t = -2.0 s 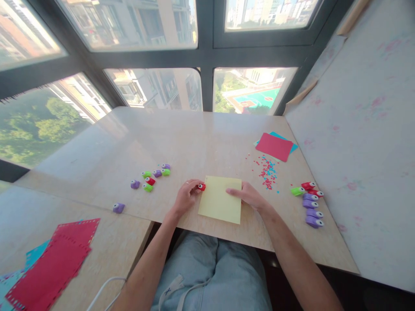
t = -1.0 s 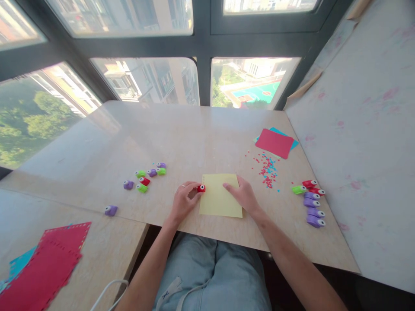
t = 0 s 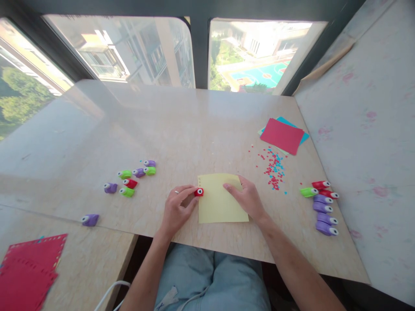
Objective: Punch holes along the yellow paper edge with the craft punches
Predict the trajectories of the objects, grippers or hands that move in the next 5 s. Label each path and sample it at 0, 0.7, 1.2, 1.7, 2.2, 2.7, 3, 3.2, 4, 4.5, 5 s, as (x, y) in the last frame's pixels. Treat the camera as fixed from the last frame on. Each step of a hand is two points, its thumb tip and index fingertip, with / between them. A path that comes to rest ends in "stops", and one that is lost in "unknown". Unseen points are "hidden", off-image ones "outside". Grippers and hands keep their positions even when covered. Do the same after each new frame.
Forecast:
left hand: (197, 196)/(199, 189) (196, 197)/(199, 189) (196, 197)/(199, 189) (196, 196)/(199, 189) (197, 196)/(199, 188) (187, 193)/(189, 190) (192, 194)/(194, 194) (192, 195)/(196, 194) (196, 195)/(197, 193) (196, 194)/(197, 192) (198, 187)/(189, 199)

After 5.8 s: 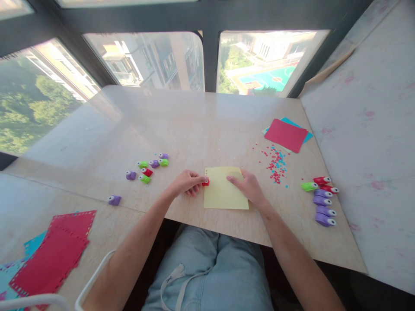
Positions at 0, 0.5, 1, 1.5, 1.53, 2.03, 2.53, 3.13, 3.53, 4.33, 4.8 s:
yellow paper sheet: (225, 187) (225, 187) (225, 187) (225, 187) (225, 187) (226, 188) (226, 188) (228, 177) (227, 182) (224, 184) (223, 184)
red craft punch: (206, 182) (206, 182) (206, 182) (205, 182) (205, 182) (201, 181) (182, 180) (184, 182) (187, 182) (303, 198) (306, 183)
left hand: (209, 179)/(202, 186) (210, 179)/(201, 188) (210, 179)/(202, 188) (208, 178)/(201, 187) (208, 178)/(200, 186) (203, 185)/(200, 181) (183, 181)/(181, 180) (185, 184)/(182, 183) (189, 184)/(187, 183) (306, 202)/(299, 198) (308, 184)/(300, 181)
right hand: (228, 176)/(228, 174) (228, 176)/(228, 174) (228, 176)/(228, 174) (228, 176)/(228, 174) (228, 176)/(228, 174) (230, 176)/(229, 173) (229, 177)/(228, 174) (239, 170)/(238, 168) (239, 172)/(237, 170) (234, 174)/(232, 174) (234, 175)/(231, 174)

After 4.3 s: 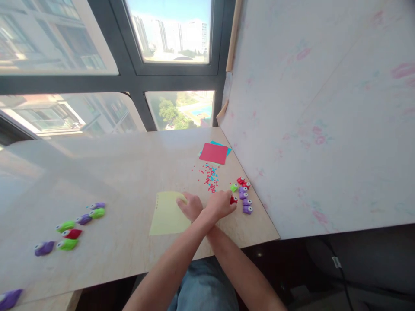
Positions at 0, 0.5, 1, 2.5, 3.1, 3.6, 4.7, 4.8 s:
red craft punch: (233, 200) (233, 187) stops
left hand: (234, 203)/(231, 201) (233, 188)/(229, 187) (185, 210)/(186, 213) (72, 254)/(67, 248) (72, 251)/(63, 243) (77, 236)/(68, 238) (82, 225)/(80, 222) (82, 225)/(82, 222)

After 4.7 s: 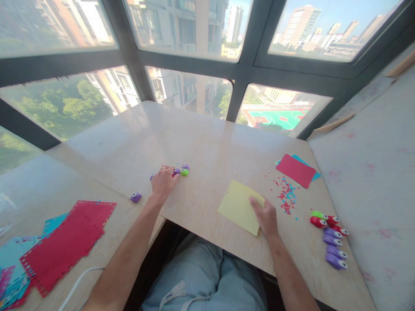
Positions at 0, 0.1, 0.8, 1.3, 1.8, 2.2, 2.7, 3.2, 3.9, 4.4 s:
purple craft punch: (176, 171) (176, 172) (185, 183) (212, 194) (218, 195) (220, 195) stops
left hand: (177, 174)/(175, 170) (177, 173)/(175, 171) (187, 183)/(186, 183) (220, 196)/(215, 194) (215, 198)/(222, 195) (216, 196)/(222, 193) stops

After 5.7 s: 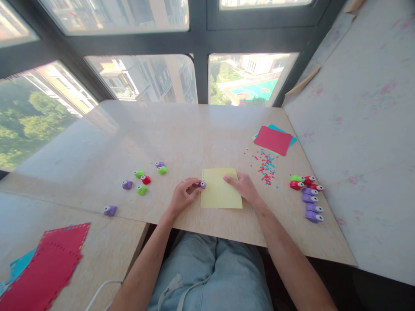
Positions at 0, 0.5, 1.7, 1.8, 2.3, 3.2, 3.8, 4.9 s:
left hand: (200, 188)/(202, 183) (200, 189)/(202, 183) (201, 188)/(202, 183) (201, 188)/(202, 183) (201, 188)/(202, 183) (204, 180)/(194, 191) stops

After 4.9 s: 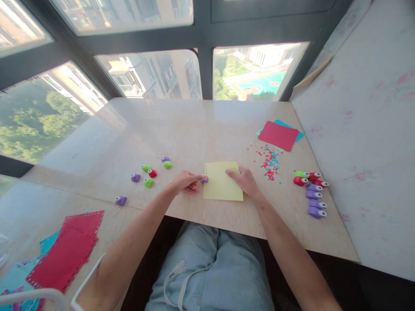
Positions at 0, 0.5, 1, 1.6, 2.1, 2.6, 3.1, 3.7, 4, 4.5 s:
yellow paper sheet: (222, 181) (224, 181) (227, 177) (213, 195) (220, 194) (213, 197) (214, 199) (214, 197) (217, 203) (218, 203)
purple craft punch: (204, 180) (195, 177) (176, 173) (178, 179) (181, 181) (293, 203) (301, 188) stops
left hand: (208, 177)/(198, 183) (198, 174)/(192, 174) (178, 171)/(177, 176) (180, 177)/(179, 182) (184, 179)/(184, 184) (299, 210)/(289, 204) (301, 194)/(297, 189) (285, 186)/(277, 187) (195, 164)/(191, 169) (166, 175)/(163, 169)
right hand: (227, 171)/(227, 172) (229, 171)/(229, 172) (234, 168)/(234, 170) (217, 183)/(216, 184) (232, 186)/(231, 183) (224, 188)/(226, 183) (227, 193)/(223, 190) (229, 190)/(227, 188) (229, 193)/(227, 192) (226, 193)/(228, 192)

